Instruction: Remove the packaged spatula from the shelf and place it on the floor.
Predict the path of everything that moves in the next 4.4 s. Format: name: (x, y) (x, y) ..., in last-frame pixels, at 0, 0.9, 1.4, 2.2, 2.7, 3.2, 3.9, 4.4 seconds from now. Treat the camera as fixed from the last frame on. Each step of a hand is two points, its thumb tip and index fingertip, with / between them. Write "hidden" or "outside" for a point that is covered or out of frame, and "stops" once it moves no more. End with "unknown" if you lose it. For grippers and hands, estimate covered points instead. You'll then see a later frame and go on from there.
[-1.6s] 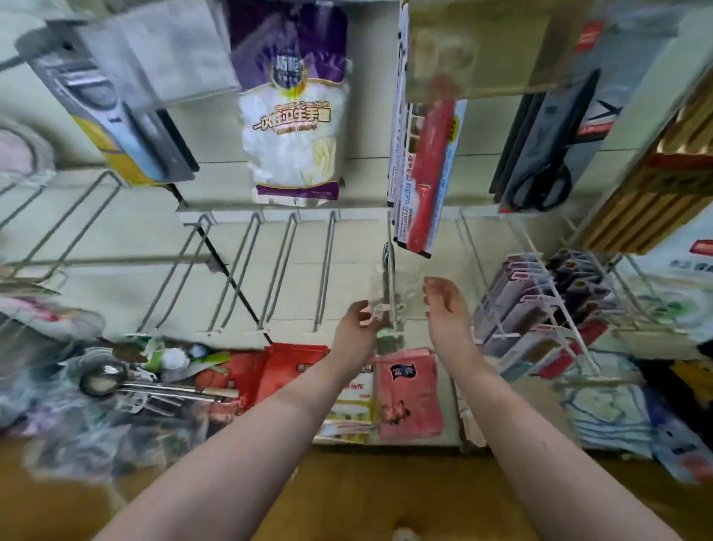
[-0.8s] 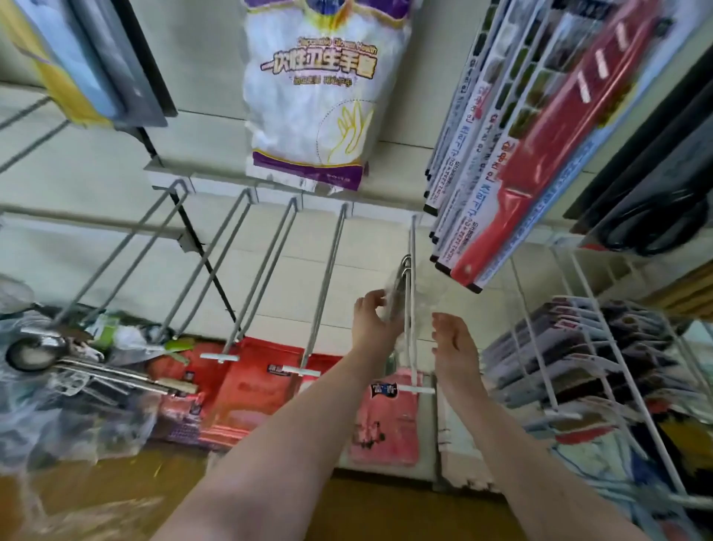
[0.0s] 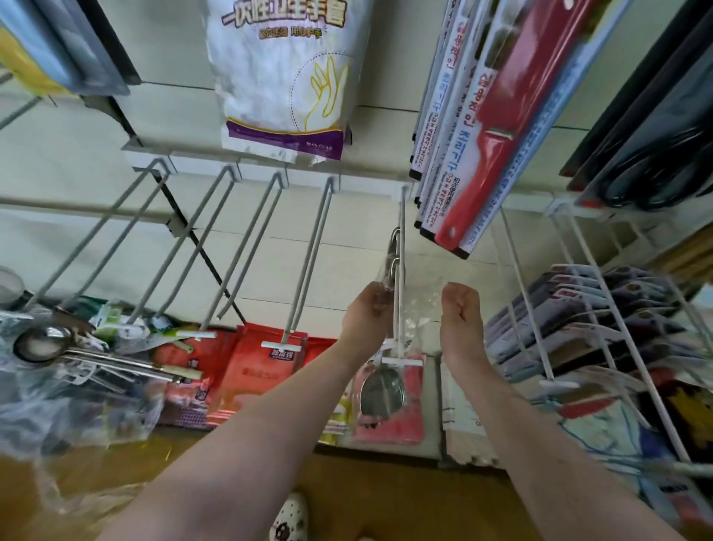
steel spatula in clear plastic bag: (387, 348) (369, 381) (332, 383) (342, 344) (339, 391) (320, 451) outside hidden
steel spatula with card label: (391, 254) (391, 254) (391, 254) (380, 309) (395, 358) (392, 445) outside hidden
left hand: (390, 305)/(393, 301) (373, 374)/(380, 344) (343, 335)/(341, 316) (342, 309)/(344, 294) (346, 346)/(345, 326) (329, 404)/(326, 364) outside unknown
right hand: (447, 287)/(446, 283) (436, 294)/(437, 289) (415, 292)/(425, 282) (394, 267)/(389, 263) (397, 307)/(391, 295) (396, 367)/(385, 354) outside unknown

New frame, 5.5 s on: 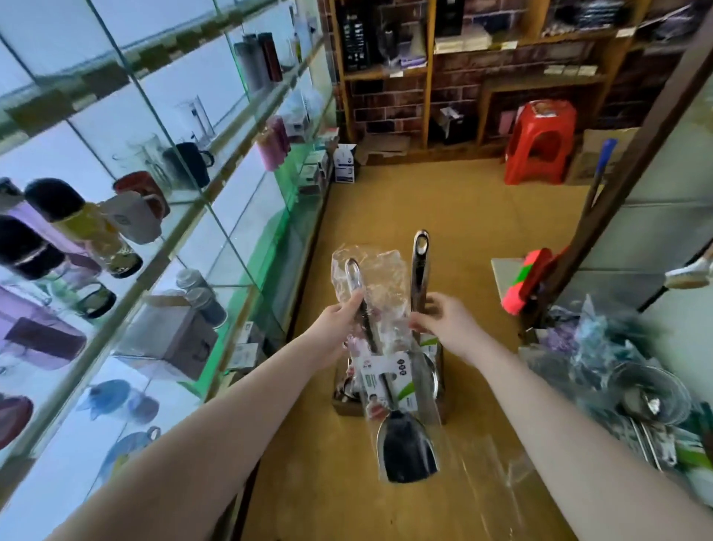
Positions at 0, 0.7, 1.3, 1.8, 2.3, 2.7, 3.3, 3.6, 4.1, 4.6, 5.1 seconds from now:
steel spatula in clear plastic bag: (383, 374) (348, 250) (344, 264) (349, 311) (360, 336) (363, 350) (362, 352) (361, 355) (360, 351) (360, 352) (363, 356)
steel spatula with card label: (421, 323) (370, 242) (367, 253) (369, 298) (384, 329) (384, 348) stops
left hand: (368, 287)/(378, 312) (352, 256)/(354, 235) (344, 254)/(345, 257) (347, 303)/(347, 294) (359, 322)/(358, 318) (364, 332)/(361, 324) (363, 335)/(354, 326) (364, 339)/(355, 325) (364, 326)/(361, 315) (366, 314)/(365, 308) (370, 332)/(357, 324)
right hand: (407, 315)/(409, 305) (373, 228)/(379, 220) (365, 244)/(365, 244) (369, 282)/(367, 284) (388, 306)/(387, 309) (387, 322)/(388, 324) (384, 328)/(389, 327) (382, 331)/(387, 328) (386, 321)/(389, 318) (394, 314)/(394, 312) (392, 329)/(394, 326)

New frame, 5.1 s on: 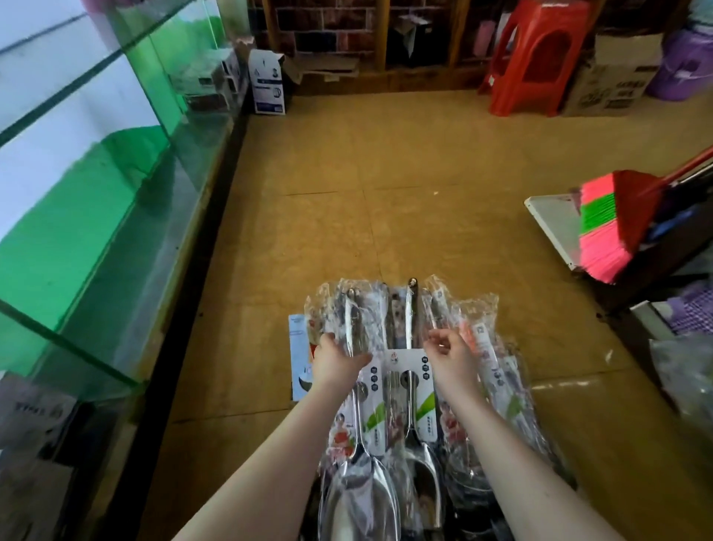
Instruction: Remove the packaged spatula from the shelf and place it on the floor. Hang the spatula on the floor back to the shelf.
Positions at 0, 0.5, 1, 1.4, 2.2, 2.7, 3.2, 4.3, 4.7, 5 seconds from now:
steel spatula in clear plastic bag: (361, 424) (363, 412) (365, 411) (346, 413) (399, 341) hidden hidden hidden hidden hidden
steel spatula with card label: (413, 402) (412, 399) (421, 400) (415, 397) (526, 247) hidden hidden hidden hidden hidden
left hand: (369, 353)/(331, 335) (377, 335)/(352, 342) (370, 339)/(361, 342) (344, 332)/(334, 334) (400, 191)/(413, 232) unknown
right hand: (426, 341)/(427, 332) (398, 337)/(418, 337) (411, 341)/(423, 341) (414, 334)/(425, 329) (506, 159)/(496, 197) unknown

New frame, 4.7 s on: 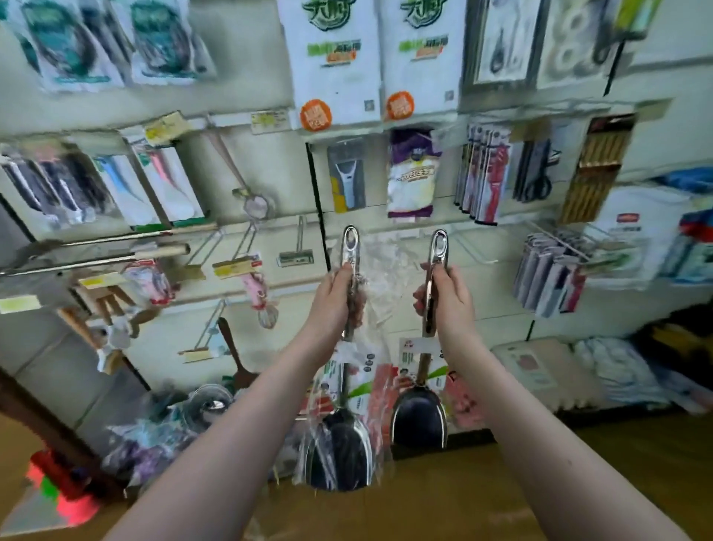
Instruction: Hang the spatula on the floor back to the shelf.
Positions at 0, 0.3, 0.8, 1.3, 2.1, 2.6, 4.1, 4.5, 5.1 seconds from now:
steel spatula in clear plastic bag: (343, 368) (398, 329) (424, 288) (449, 299) (469, 306) (470, 304) (461, 289) (472, 302) (482, 316)
steel spatula with card label: (427, 348) (467, 318) (471, 276) (484, 300) (501, 306) (503, 304) hidden (462, 269) (462, 269)
left hand: (346, 263)/(358, 286) (404, 250)/(414, 265) (433, 235)/(440, 247) (465, 260)/(461, 267) (476, 277)/(473, 285) (475, 277)/(476, 284) (463, 276)/(462, 276) (472, 283)/(470, 285) (492, 280)/(487, 279)
right hand: (434, 265)/(421, 271) (477, 255)/(464, 259) (480, 237)/(474, 243) (483, 262)/(483, 261) (492, 275)/(485, 276) (490, 274)/(483, 274) unknown

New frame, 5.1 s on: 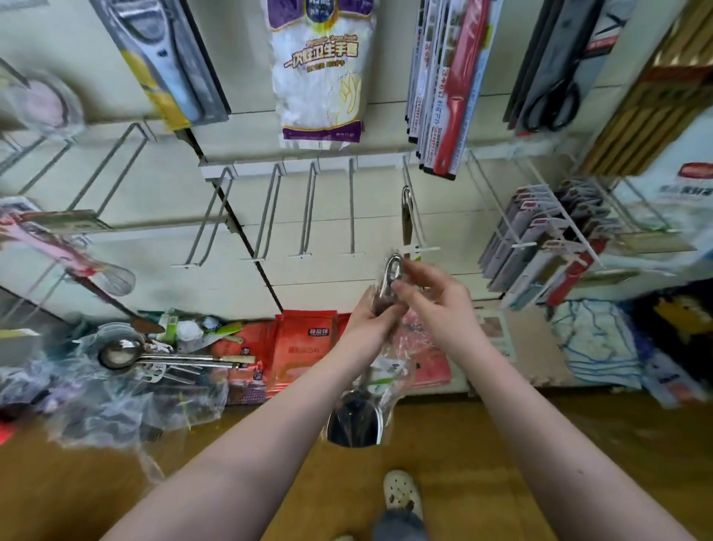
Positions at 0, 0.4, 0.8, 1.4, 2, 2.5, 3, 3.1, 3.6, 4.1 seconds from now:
steel spatula in clear plastic bag: (374, 363) (375, 363) (383, 359) (393, 342) (404, 323) (402, 323) (396, 307) (398, 297) (410, 260) (411, 241)
left hand: (407, 299)/(404, 290) (403, 312)/(397, 293) (390, 271)/(404, 287) (397, 275)/(422, 283) (407, 262)/(429, 271) (405, 262)/(424, 272) (409, 264)/(405, 259) (409, 255)/(404, 260) (407, 226)/(405, 238) (403, 214)/(404, 224)
right hand: (390, 282)/(396, 255) (385, 287)/(387, 291) (391, 283)/(388, 285) (403, 278)/(400, 277) (409, 266)/(407, 264) (409, 265)/(407, 265) (426, 267)/(439, 256) (433, 269)/(442, 261) (444, 256)/(440, 255) (442, 251)/(439, 249)

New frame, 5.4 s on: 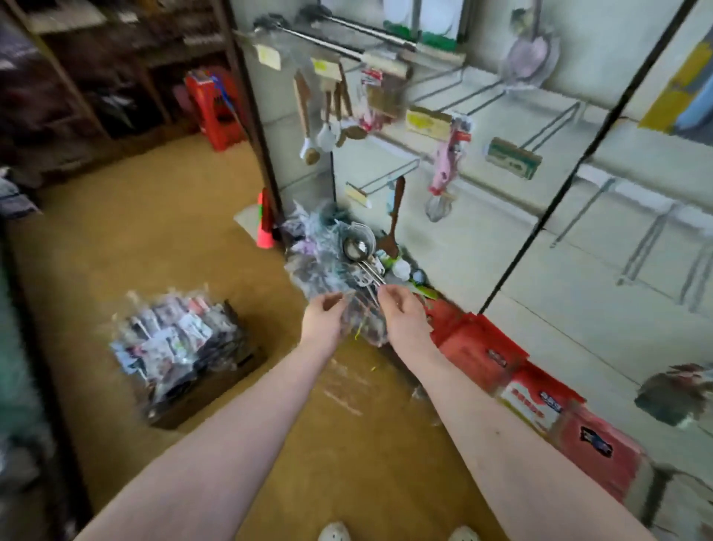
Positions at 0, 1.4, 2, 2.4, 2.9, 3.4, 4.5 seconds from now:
left hand: (345, 299)/(344, 297) (17, 263)/(21, 256) (1, 254)/(6, 249) (14, 283)/(15, 273) (103, 327)/(104, 325) (138, 325)/(127, 327) (150, 339)/(145, 335)
right hand: (379, 287)/(376, 292) (39, 227)/(47, 236) (34, 228)/(43, 235) (61, 263)/(72, 269) (144, 323)/(152, 322) (158, 329)/(177, 313) (139, 331)/(143, 328)

